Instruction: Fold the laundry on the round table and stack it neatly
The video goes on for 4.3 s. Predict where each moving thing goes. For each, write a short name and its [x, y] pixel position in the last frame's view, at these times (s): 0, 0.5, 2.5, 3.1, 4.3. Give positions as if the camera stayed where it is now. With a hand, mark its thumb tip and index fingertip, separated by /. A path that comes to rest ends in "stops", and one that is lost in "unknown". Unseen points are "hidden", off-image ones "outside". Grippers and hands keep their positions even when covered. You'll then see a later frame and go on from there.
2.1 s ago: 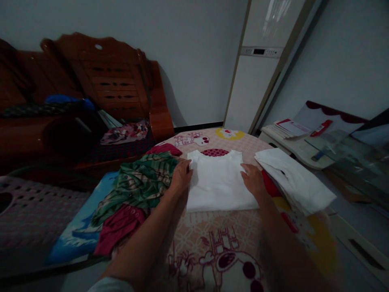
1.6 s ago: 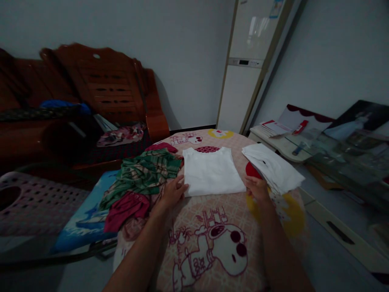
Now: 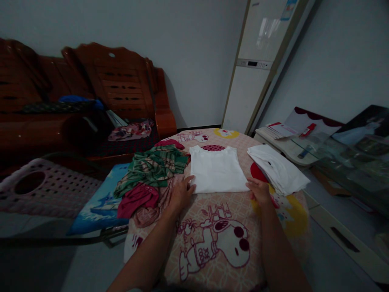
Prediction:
left hand: [194, 186]/[194, 177] [204, 177]/[205, 168] [197, 152]/[196, 150] [195, 175]/[198, 175] [202, 166]/[206, 165]
right hand: [246, 183]/[246, 179] [239, 174]/[236, 169] [230, 153]/[232, 151] [246, 170]/[244, 170] [240, 167]/[234, 164]

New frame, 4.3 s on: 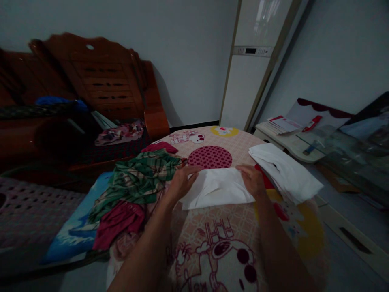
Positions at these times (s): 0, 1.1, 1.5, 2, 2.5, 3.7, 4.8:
white T-shirt: [218, 188] [218, 188] [217, 189] [217, 189] [215, 189] [234, 175] [280, 165]
left hand: [198, 175]/[202, 172] [216, 199]/[223, 186] [217, 196]/[221, 186] [192, 173]/[193, 165] [187, 175]/[191, 169] [188, 172]/[189, 167] [189, 174]/[190, 172]
right hand: [241, 173]/[234, 169] [227, 182]/[224, 170] [221, 183]/[219, 172] [224, 179]/[225, 165] [225, 180]/[224, 171] [235, 164]/[239, 163] [288, 152]/[293, 154]

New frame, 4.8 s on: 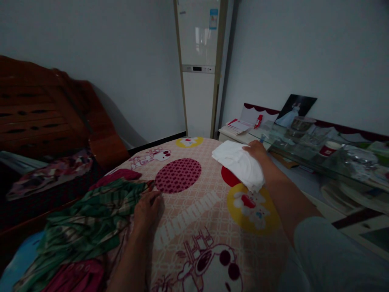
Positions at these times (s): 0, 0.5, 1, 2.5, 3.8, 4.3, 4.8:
white T-shirt: [241, 162] [242, 163] [242, 163] [247, 168] stops
green plaid shirt: [85, 221] [85, 221] [85, 221] [85, 221] [133, 264] [183, 233] [183, 235]
left hand: [159, 197]/[160, 193] [159, 197]/[161, 194] [159, 197]/[162, 193] [160, 203]/[166, 201] [207, 254]/[210, 250] [170, 247]/[160, 227] [167, 249]/[168, 246]
right hand: [244, 149]/[248, 150] [233, 159]/[232, 151] [244, 179]/[247, 169] [209, 196]/[203, 191] [204, 244]/[189, 237] [237, 211]/[232, 203] [237, 214]/[234, 211]

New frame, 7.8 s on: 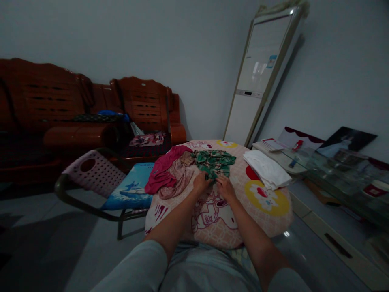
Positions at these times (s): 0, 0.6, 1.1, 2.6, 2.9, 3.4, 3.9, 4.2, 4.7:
green plaid shirt: [215, 163] [217, 171] [218, 174] stops
left hand: [209, 180]/[208, 176] [193, 181]/[196, 178] [188, 180]/[189, 178] [209, 187]/[211, 189] [210, 187]/[211, 189] [209, 189]/[211, 190] [209, 190]/[211, 190] [210, 191]/[211, 193] [207, 195]/[209, 194]
right hand: [215, 180]/[216, 175] [254, 179]/[254, 178] unknown

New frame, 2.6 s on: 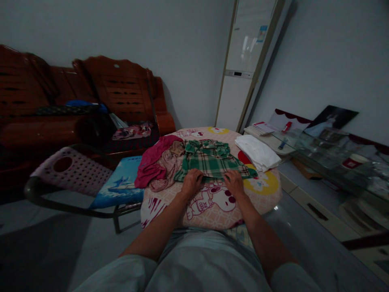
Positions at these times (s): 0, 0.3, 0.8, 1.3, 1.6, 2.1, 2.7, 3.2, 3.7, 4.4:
green plaid shirt: [211, 161] [211, 161] [211, 160] [211, 160] [211, 161] [211, 162] [212, 164] [212, 167] [212, 171] [208, 173]
left hand: [202, 176]/[204, 177] [202, 176]/[204, 177] [202, 177]/[204, 178] [202, 178]/[204, 179] [203, 179]/[205, 181] [200, 183]/[202, 183] [199, 182]/[200, 186] [202, 188]/[199, 190] [198, 159]/[196, 154] [184, 139]/[184, 140]
right hand: [225, 177]/[224, 175] [217, 177]/[216, 176] [221, 176]/[219, 174] [227, 174]/[222, 172] [231, 176]/[226, 177] [226, 181]/[223, 181] [231, 182]/[228, 183] [232, 187]/[230, 189] [223, 159]/[221, 161] [219, 146]/[218, 147]

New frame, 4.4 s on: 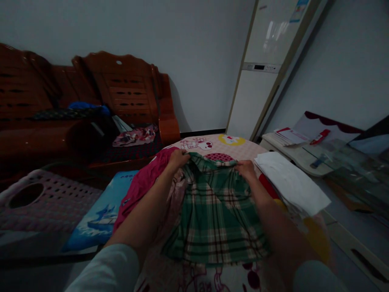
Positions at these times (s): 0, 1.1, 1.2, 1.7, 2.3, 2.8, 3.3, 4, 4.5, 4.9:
green plaid shirt: [218, 209] [218, 199] stops
left hand: [188, 157]/[189, 159] [188, 141]/[186, 139] [189, 146]/[185, 138] [189, 181]/[186, 180] [182, 194]/[182, 195] [171, 203]/[172, 200] [167, 216]/[172, 199] [211, 246]/[215, 247] [213, 260]/[219, 255] [217, 257]/[221, 256]
right hand: [234, 168]/[233, 169] [231, 149]/[227, 140] [231, 155]/[228, 144] [239, 186]/[234, 178] [270, 209]/[272, 209] [278, 214]/[277, 207] [270, 235]/[262, 228] [272, 236]/[266, 235] [273, 237]/[268, 241] [282, 214]/[277, 207]

